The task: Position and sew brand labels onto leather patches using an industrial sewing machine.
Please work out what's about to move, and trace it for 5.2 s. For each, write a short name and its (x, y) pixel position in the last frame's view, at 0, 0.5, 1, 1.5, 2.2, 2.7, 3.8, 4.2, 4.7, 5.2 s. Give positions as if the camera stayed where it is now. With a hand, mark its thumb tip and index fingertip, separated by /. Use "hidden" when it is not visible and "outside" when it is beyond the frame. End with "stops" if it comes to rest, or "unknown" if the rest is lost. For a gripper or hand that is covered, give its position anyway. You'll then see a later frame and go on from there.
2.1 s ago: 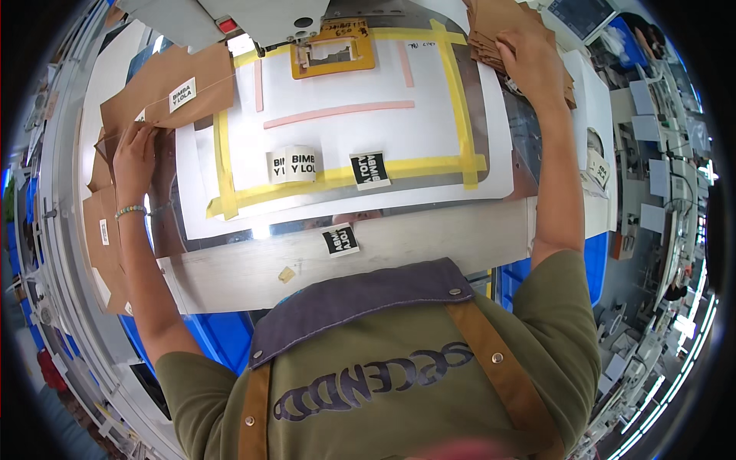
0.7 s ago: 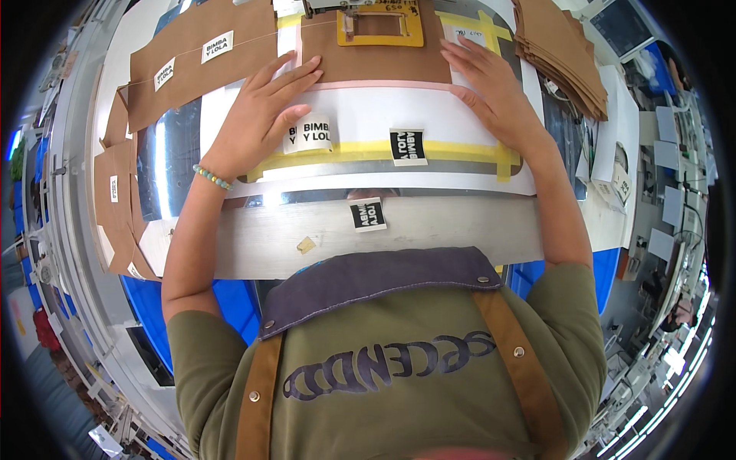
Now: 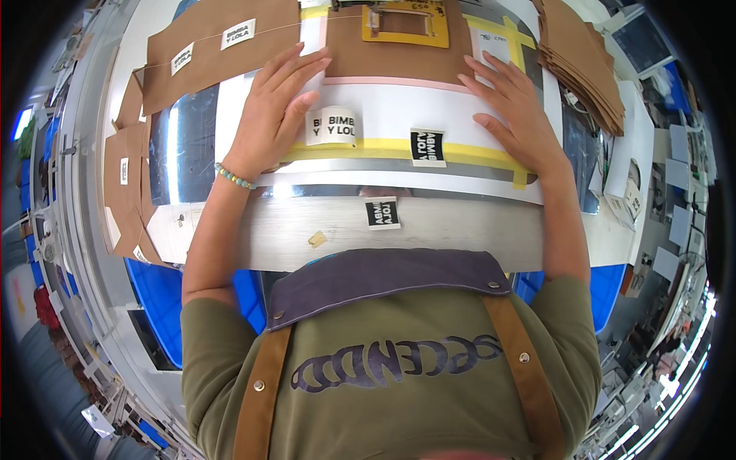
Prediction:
brown leather patch: (393, 53) (393, 52) (397, 63) (397, 63) (397, 63) (397, 63) (394, 50) (392, 51) (397, 36) (409, 32)
Bimba y Lola label: (428, 147) (428, 147) (428, 147) (437, 96) (393, 72) (394, 28) (398, 28) (396, 29) (398, 17) (404, 15)
Bimba y Lola label: (339, 125) (339, 125) (339, 125) (380, 136) stops
Bimba y Lola label: (315, 128) (315, 128) (315, 128) (400, 148) (378, 196) stops
left hand: (318, 95)/(329, 58) (328, 103)/(337, 72) (323, 110)/(333, 78) (383, 149)/(395, 100) (389, 62)/(397, 63) (369, 50)/(372, 33) (367, 68)/(378, 43) (348, 61)/(356, 38) (345, 54)/(350, 31) (352, 50)/(361, 17)
right hand: (475, 114)/(465, 76) (474, 116)/(462, 77) (470, 122)/(458, 79) (454, 108)/(447, 99) (419, 92)/(407, 78) (412, 42)/(408, 39) (406, 60)/(396, 36) (408, 62)/(393, 36) (402, 48)/(390, 19) (479, 19)/outside

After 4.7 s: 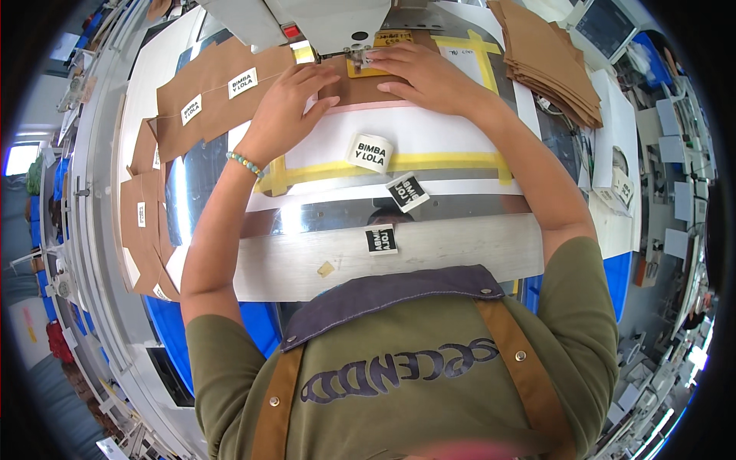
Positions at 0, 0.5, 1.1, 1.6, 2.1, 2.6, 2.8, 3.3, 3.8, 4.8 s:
brown leather patch: (374, 78) (385, 73) (361, 85) (356, 89) (357, 90) (353, 73) (352, 74) (354, 72) (360, 81) (256, 92)
Bimba y Lola label: (375, 59) (380, 55) (357, 67) (352, 71) (352, 70) (346, 57) (343, 59) (350, 60) (361, 84) (252, 89)
left hand: (333, 100)/(335, 78) (339, 94)/(343, 63) (345, 98)/(351, 70) (345, 100)/(352, 77) (345, 99)/(356, 76) (335, 87)/(338, 63) (311, 94)/(307, 60) (314, 86)/(316, 71) (308, 111)/(322, 103) (353, 196)/(359, 153)
right hand: (383, 87)/(369, 61) (447, 47)/(438, 28) (463, 38)/(455, 30) (462, 42)/(450, 33) (460, 43)/(450, 34) (447, 48)/(439, 39) (417, 76)/(409, 64) (403, 103)/(403, 87) (404, 112)/(405, 111) (543, 63)/(541, 55)

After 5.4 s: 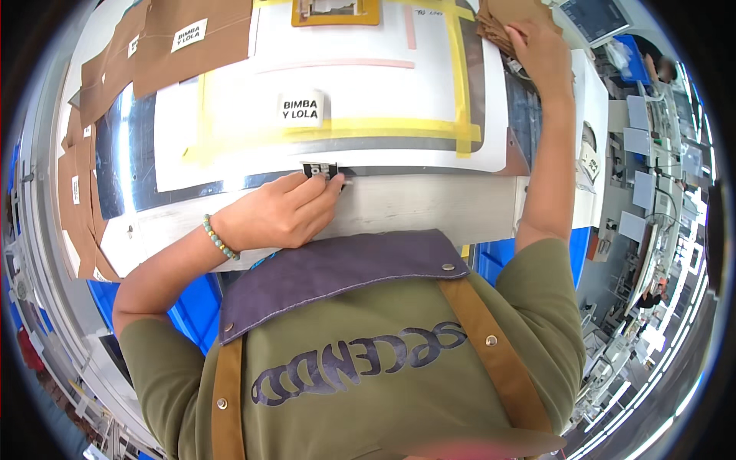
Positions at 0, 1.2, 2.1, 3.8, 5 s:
brown leather patch: (512, 21) (509, 6) (425, 10) (330, 34) (329, 39)
Bimba y Lola label: (320, 171) (335, 99) (329, 97) stops
Bimba y Lola label: (333, 184) (382, 100) stops
left hand: (317, 203)/(328, 190) (334, 153)/(353, 93) (364, 53)/(382, 33) (260, 92)/(267, 52) (257, 94)/(268, 60)
right hand: (510, 28)/(514, 24) (499, 24)/(503, 20) (395, 60)/(381, 55) (415, 86)/(410, 41) (409, 98)/(396, 56)

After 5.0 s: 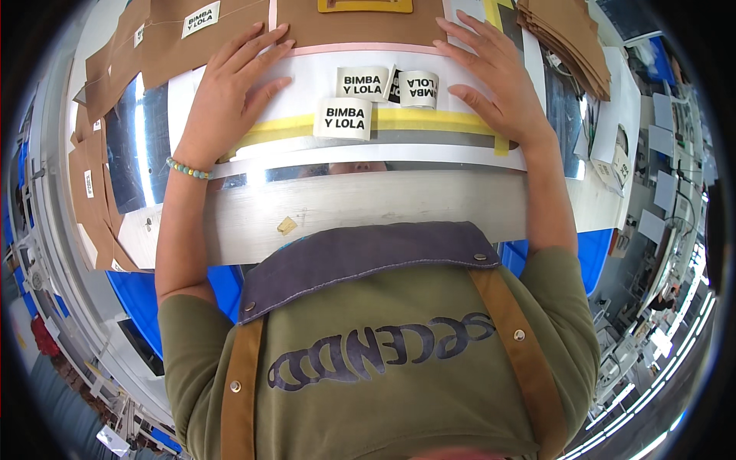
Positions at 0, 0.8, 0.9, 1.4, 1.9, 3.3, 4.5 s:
Bimba y Lola label: (419, 89) (440, 77) (440, 78) (409, 53) (393, 19) outside outside
left hand: (280, 79)/(291, 43) (315, 76)/(338, 44) (326, 77)/(349, 46) (355, 66)/(374, 38) (365, 41)/(365, 35) (343, 40)/(352, 2) (336, 32)/outside
right hand: (447, 88)/(432, 42) (451, 79)/(438, 61) (455, 74)/(445, 56) (457, 56)/(446, 46) (406, 33)/(398, 23) (389, 13)/(375, 2) (373, 20)/(380, 2)

